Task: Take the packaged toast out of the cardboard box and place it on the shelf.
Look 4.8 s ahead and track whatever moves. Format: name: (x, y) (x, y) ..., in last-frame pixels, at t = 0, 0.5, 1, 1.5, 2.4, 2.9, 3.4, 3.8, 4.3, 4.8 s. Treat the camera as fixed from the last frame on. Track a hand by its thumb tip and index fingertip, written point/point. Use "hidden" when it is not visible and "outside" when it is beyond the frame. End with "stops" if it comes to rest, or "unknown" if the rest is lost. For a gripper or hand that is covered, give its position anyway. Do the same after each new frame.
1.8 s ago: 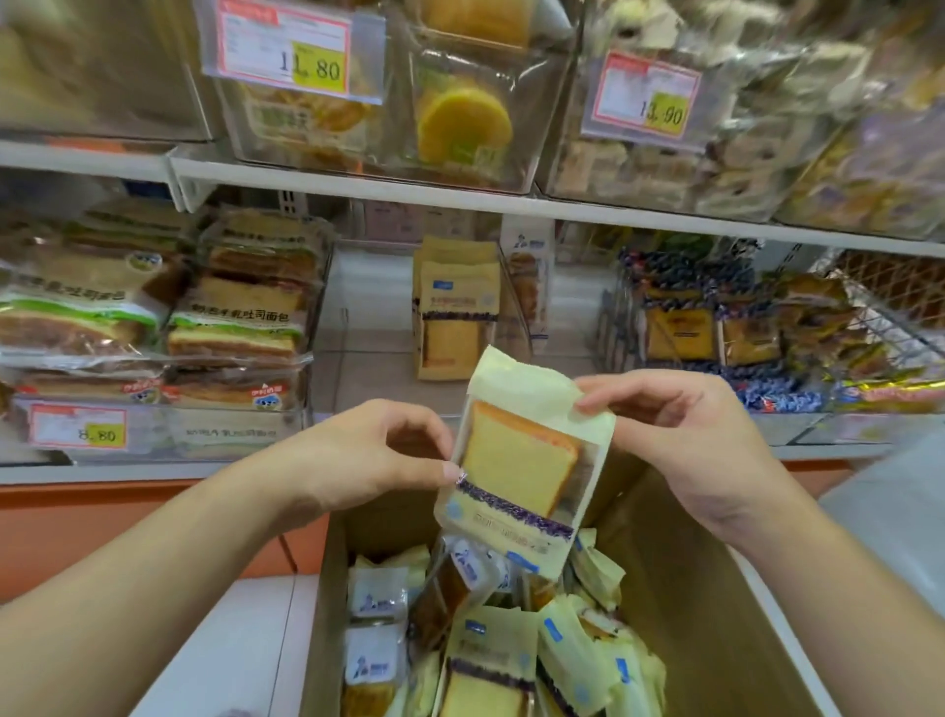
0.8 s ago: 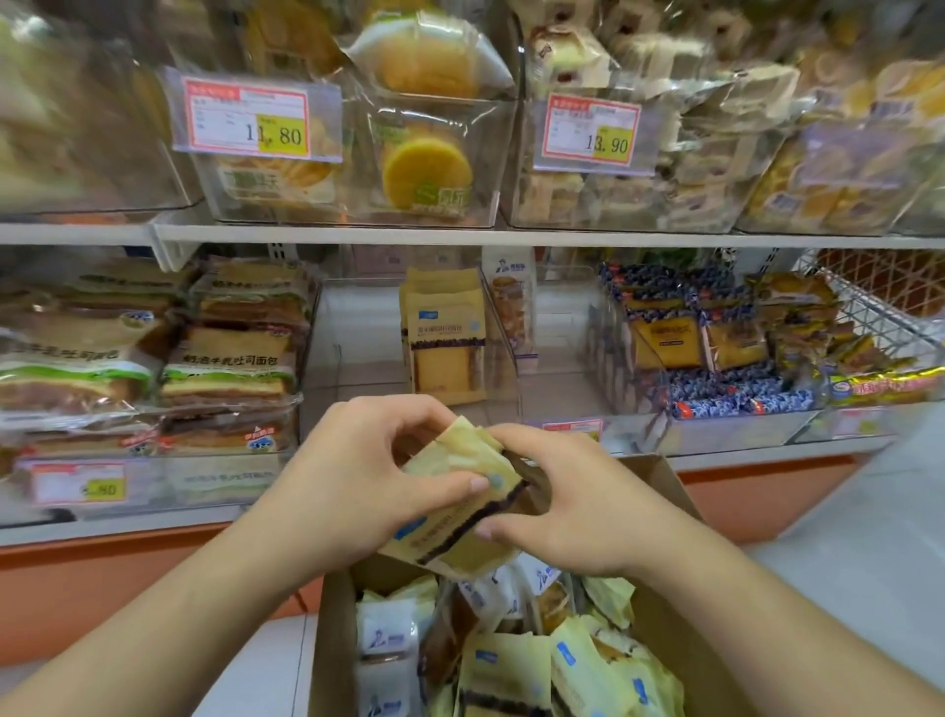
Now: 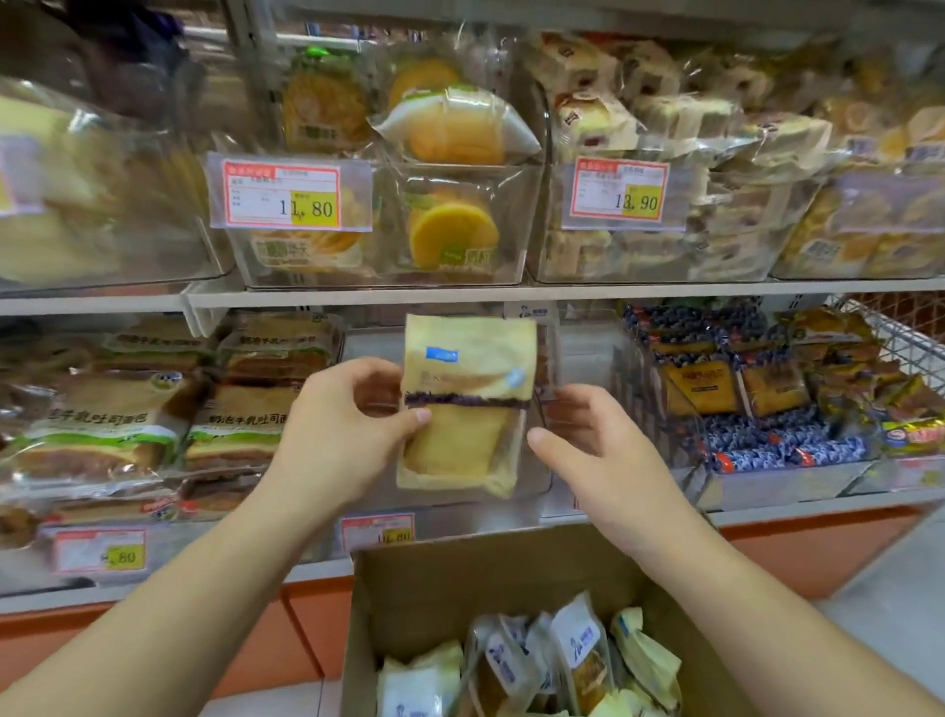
yellow toast packet: (465, 404) (474, 408) (476, 414) (472, 364) stops
yellow toast packet: outside outside outside outside outside outside (505, 580) (476, 417) (488, 426) (484, 431)
left hand: (432, 415)/(418, 386) (449, 413)/(449, 400) (455, 425)/(446, 399) (471, 491)/(457, 437) (488, 676)/(469, 635) (470, 669)/(459, 640) (473, 601)/(479, 516) (448, 447)/(432, 403) (466, 435)/(457, 410) (463, 455)/(451, 426)
right hand: (530, 428)/(549, 383) (531, 479)/(545, 409) (536, 496)/(545, 411) (534, 569)/(530, 499) outside outside (562, 517)/(552, 520) (586, 432)/(591, 398) (594, 483)/(603, 466) (590, 504)/(592, 486)

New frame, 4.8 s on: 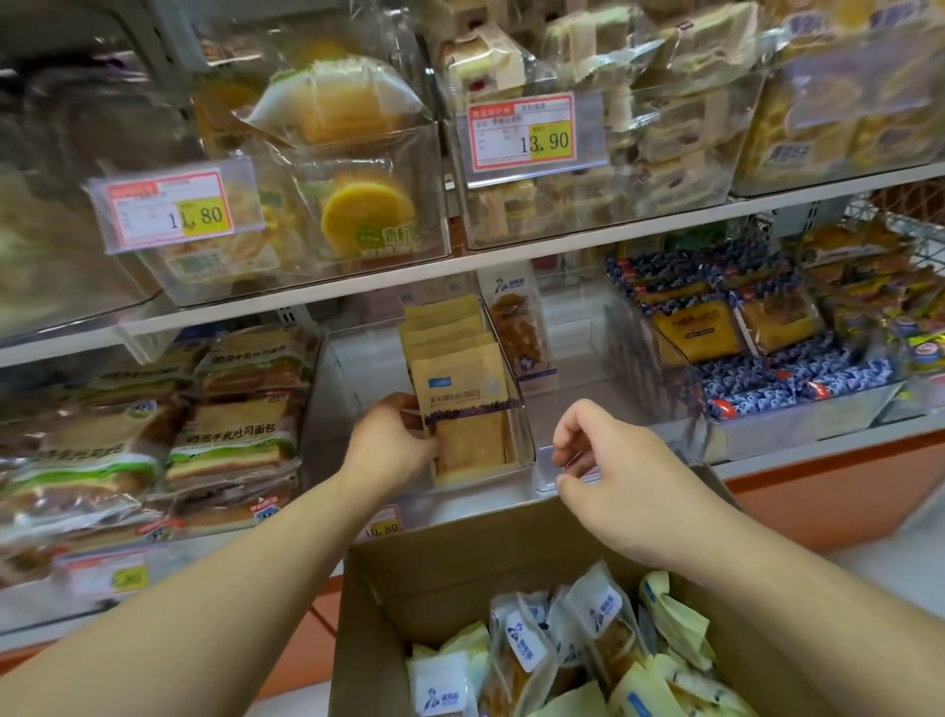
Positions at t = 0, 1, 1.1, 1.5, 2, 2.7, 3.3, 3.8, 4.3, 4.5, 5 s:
yellow toast packet: (465, 412) (453, 360) stops
yellow toast packet: hidden outside outside outside (448, 590) (441, 395) (457, 439) (454, 441) (437, 455) stops
yellow toast packet: (645, 696) (645, 696) (645, 696) (645, 696) (645, 696) (645, 696) (645, 696) (645, 696) (645, 696) (645, 696) outside
left hand: (446, 440)/(432, 413) (438, 636)/(447, 573) (437, 638)/(447, 578) (431, 619)/(435, 576) (428, 573)/(423, 541) (422, 413)/(418, 373) (439, 446)/(423, 414) (433, 457)/(413, 407) (484, 653)/(491, 568) (507, 671)/(519, 596) (505, 635)/(514, 588)
right hand: (565, 472)/(560, 454) outside outside outside (486, 519)/(489, 537) (507, 362)/(495, 362) (513, 386)/(498, 382) (526, 420)/(509, 377) (572, 636)/(554, 610) (632, 689)/(604, 657) (654, 701)/(635, 705)

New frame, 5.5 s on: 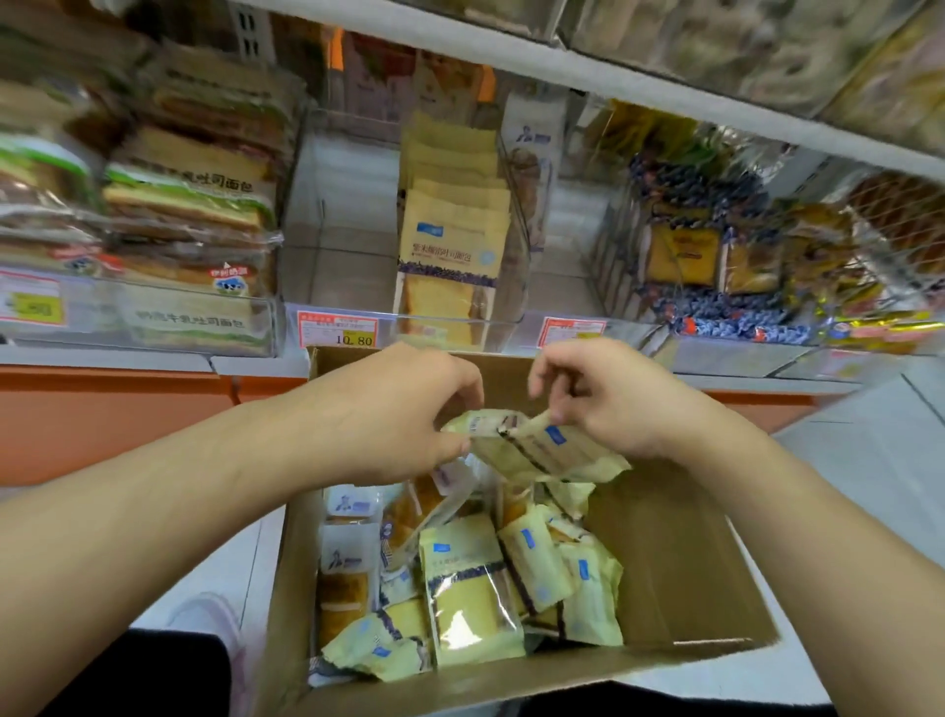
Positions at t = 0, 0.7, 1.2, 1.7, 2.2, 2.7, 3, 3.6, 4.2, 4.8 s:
yellow toast packet: (537, 446) (483, 255) (477, 230) (460, 273) (457, 272) (459, 275) (461, 265) (464, 279) (465, 275) (454, 291)
left hand: (479, 440)/(490, 394) (441, 261)/(442, 237) (432, 261)/(435, 223) (428, 279)/(424, 236) (425, 279)/(426, 219) (436, 270)/(432, 230) (428, 264)/(428, 205) (434, 286)/(433, 237) (435, 297)/(416, 224) (463, 469)/(481, 394)
right hand: (566, 407)/(537, 402) (538, 270)/(559, 191) (506, 256)/(521, 208) (492, 260)/(513, 212) (476, 246)/(493, 206) (484, 242)/(489, 213) (488, 231)/(491, 217) (497, 261)/(500, 197) (533, 286)/(557, 224) (525, 504)/(525, 484)

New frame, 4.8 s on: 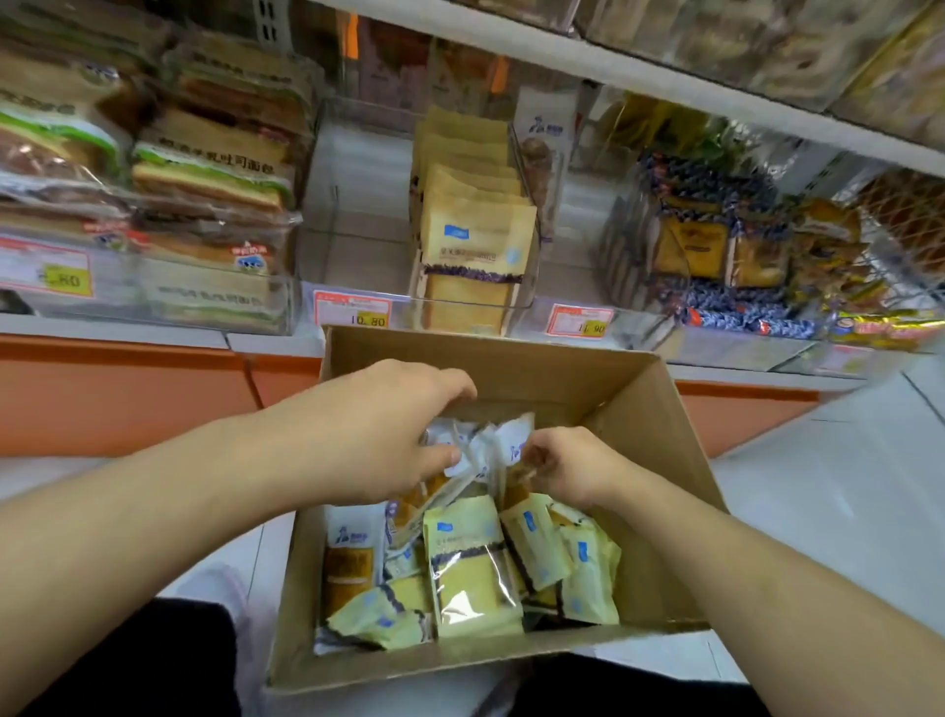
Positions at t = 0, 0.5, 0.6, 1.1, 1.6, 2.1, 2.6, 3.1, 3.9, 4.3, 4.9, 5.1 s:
yellow toast packet: (474, 266) (474, 266) (474, 266) (474, 266) (474, 266) (474, 266) (474, 266) (477, 236) (480, 194) (473, 207) (483, 187) (484, 193)
yellow toast packet: (536, 543) (541, 562) (543, 565) (551, 505) (505, 374) (521, 200) (488, 237) (480, 249) (473, 260) (472, 267) (482, 251) (484, 255)
left hand: (473, 443)/(491, 373) (449, 444)/(457, 420) (451, 446)/(459, 423) (464, 444)/(476, 412) (462, 382)/(458, 353) (452, 239)/(456, 206) (452, 271)/(449, 224) (455, 232)/(446, 193) (460, 188)/(447, 168) (444, 200)/(449, 197) (492, 233)/(480, 176) (477, 229)/(471, 180)
right hand: (528, 485)/(529, 466) (545, 534)/(552, 525) (548, 535)/(552, 526) (563, 464)/(556, 459) (524, 329)/(519, 294) (556, 235)/(560, 189) (523, 251)/(525, 212) (505, 245)/(519, 193) (504, 202)/(510, 180) (509, 217)/(506, 217) (515, 176)/(516, 182) (503, 235)/(507, 199)

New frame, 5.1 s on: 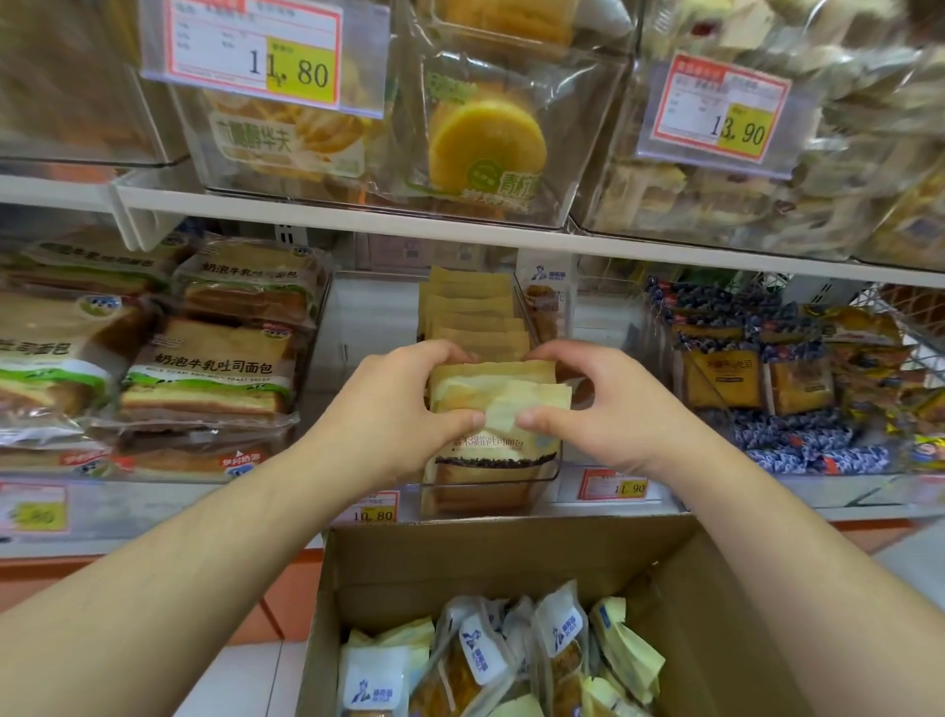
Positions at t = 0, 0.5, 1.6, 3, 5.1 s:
yellow toast packet: (518, 708) (518, 708) (518, 708) (518, 708) outside
left hand: (487, 412)/(477, 358) (483, 422)/(457, 353) (475, 423)/(439, 345) (484, 501)/(455, 373) outside/(459, 667)
right hand: (516, 413)/(517, 372) (508, 420)/(518, 364) (514, 410)/(525, 350) (597, 485)/(618, 394) outside

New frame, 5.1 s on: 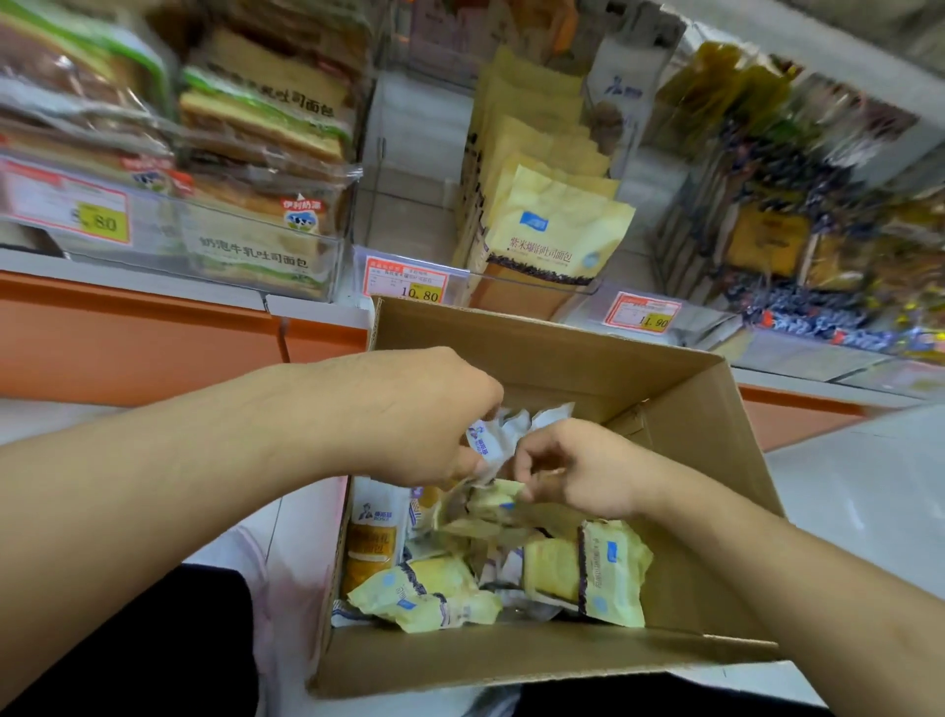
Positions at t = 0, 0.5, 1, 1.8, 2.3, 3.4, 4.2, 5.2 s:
yellow toast packet: (495, 513) (517, 271) (437, 60) (426, 52) (426, 82) (427, 70) (429, 60) (416, 78)
left hand: (493, 466)/(491, 418) (468, 309)/(465, 274) (394, 142)/(373, 18) (380, 171)/(393, 111) (375, 200)/(382, 148) (367, 241)/(367, 174) (365, 254)/(365, 184) (401, 187)/(417, 139)
right hand: (527, 496)/(529, 498) (524, 310)/(529, 248) (477, 94)/(496, 89) outside (440, 114)/(451, 9) (433, 88)/(439, 2) (446, 85)/(436, 25) (479, 71)/(481, 40)

